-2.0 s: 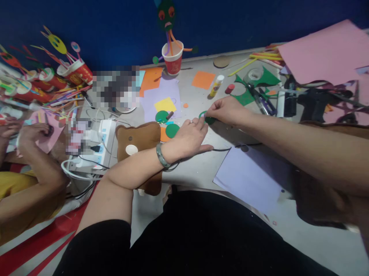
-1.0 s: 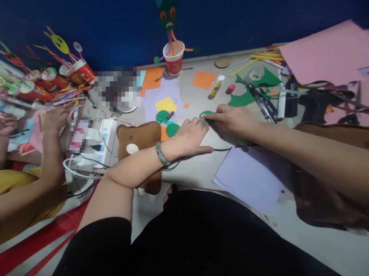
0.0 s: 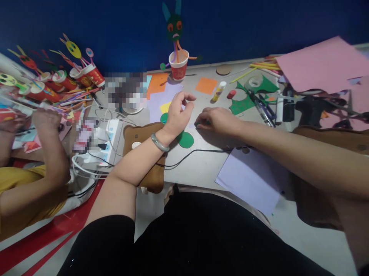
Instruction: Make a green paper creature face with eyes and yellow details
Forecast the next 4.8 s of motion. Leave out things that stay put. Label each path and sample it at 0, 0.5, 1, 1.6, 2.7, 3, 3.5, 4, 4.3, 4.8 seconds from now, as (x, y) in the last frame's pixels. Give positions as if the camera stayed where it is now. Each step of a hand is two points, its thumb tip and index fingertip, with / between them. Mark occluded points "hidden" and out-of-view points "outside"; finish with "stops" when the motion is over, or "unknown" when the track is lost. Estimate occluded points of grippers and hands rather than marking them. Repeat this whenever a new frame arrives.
small lavender paper eye: hidden hidden (204, 111) (207, 112) (210, 114) (209, 114) (216, 112) (215, 118) stops
left hand: (188, 103)/(193, 100) (188, 104)/(194, 100) (210, 107)/(199, 114) (210, 108)/(202, 113) (215, 112)/(205, 115) (215, 111)/(205, 115) (208, 120)/(207, 122) (211, 142)/(208, 127) stops
right hand: (199, 125)/(195, 126) (193, 123)/(191, 124) (204, 111)/(203, 113) (201, 107)/(207, 114) (204, 110)/(213, 119) (202, 113)/(212, 116) (214, 116)/(220, 116) (209, 118)/(219, 120) (207, 119)/(217, 120) (211, 120)/(218, 120)

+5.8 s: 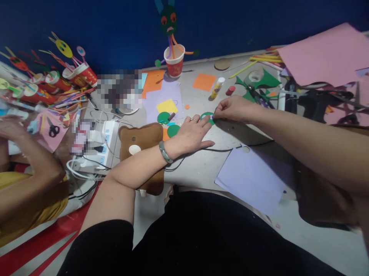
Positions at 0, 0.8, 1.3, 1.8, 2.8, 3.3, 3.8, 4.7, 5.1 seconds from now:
left hand: (211, 142)/(209, 126) (215, 143)/(211, 125) (214, 143)/(212, 125) (199, 119)/(201, 116) (209, 136)/(207, 119) (209, 135)/(207, 120) (210, 133)/(206, 119) stops
right hand: (212, 117)/(217, 116) (217, 122)/(211, 119) (218, 124)/(212, 119) (221, 123)/(210, 116) (220, 128)/(210, 116) (217, 127)/(209, 116) (218, 126)/(209, 115) (214, 126)/(208, 117) (213, 126)/(208, 117)

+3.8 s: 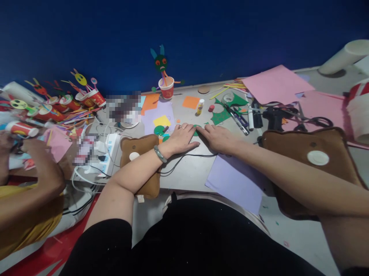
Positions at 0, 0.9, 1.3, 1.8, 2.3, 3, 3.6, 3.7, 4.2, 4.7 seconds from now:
left hand: (199, 142)/(195, 131) (199, 142)/(194, 130) (199, 143)/(193, 131) (199, 143)/(194, 131) (199, 143)/(195, 130) (199, 144)/(198, 129) (205, 151)/(203, 130) (206, 151)/(204, 129) (204, 152)/(202, 129) (206, 154)/(204, 131)
right hand: (205, 137)/(197, 128) (202, 136)/(197, 130) (201, 136)/(197, 129) (203, 135)/(198, 129) (201, 135)/(197, 128) (244, 126)/(242, 123) (240, 127)/(240, 126) (240, 127)/(241, 126) (265, 117)/(265, 116) (263, 116)/(262, 117)

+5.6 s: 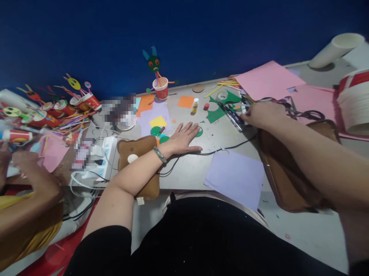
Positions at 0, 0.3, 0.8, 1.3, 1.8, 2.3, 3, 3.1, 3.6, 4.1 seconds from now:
white marker pen: (244, 110) (243, 109) (236, 118) (178, 99) (189, 108) (199, 118) (197, 106) (196, 99) (200, 106) (201, 109)
left hand: (203, 151)/(200, 129) (203, 143)/(201, 125) (203, 161)/(198, 138) (208, 161)/(201, 139) (205, 157)/(197, 135) stops
right hand: (240, 114)/(250, 115) (241, 115)/(249, 118) (242, 125)/(243, 123) (228, 117)/(221, 116) (207, 123)/(204, 122) (210, 137)/(198, 131) (209, 129)/(201, 121) (211, 124)/(206, 116) (203, 125)/(207, 124) (204, 127)/(206, 126)

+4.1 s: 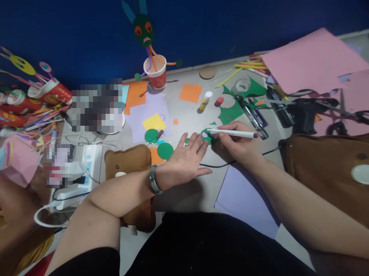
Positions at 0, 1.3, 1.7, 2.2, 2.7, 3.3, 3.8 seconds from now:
right hand: (215, 132)/(217, 131) (214, 135)/(217, 136) (216, 135)/(219, 137) (219, 133)/(222, 135) (224, 130)/(226, 132) stops

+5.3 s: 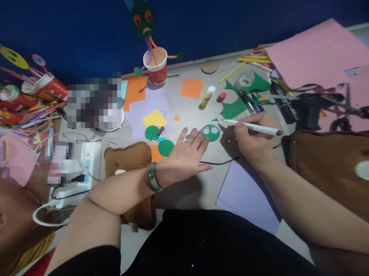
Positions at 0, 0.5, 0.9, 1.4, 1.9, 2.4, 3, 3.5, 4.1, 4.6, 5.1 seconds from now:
white marker pen: (253, 127) (253, 128) (241, 135) (230, 125) (243, 115) stops
black marker pen: (285, 110) (285, 110) (285, 110) (285, 110) (284, 107) (284, 105) (284, 107) outside (326, 134) (261, 131) (238, 141)
right hand: (235, 124)/(238, 126) (233, 124)/(239, 126) (224, 134)/(227, 130) (223, 129)/(216, 123) (238, 123)/(234, 110) (277, 108)/(292, 98) (287, 114)/(290, 108) outside/(357, 90) (295, 122)/(311, 121) (235, 130)/(245, 121) (220, 141)/(226, 134)

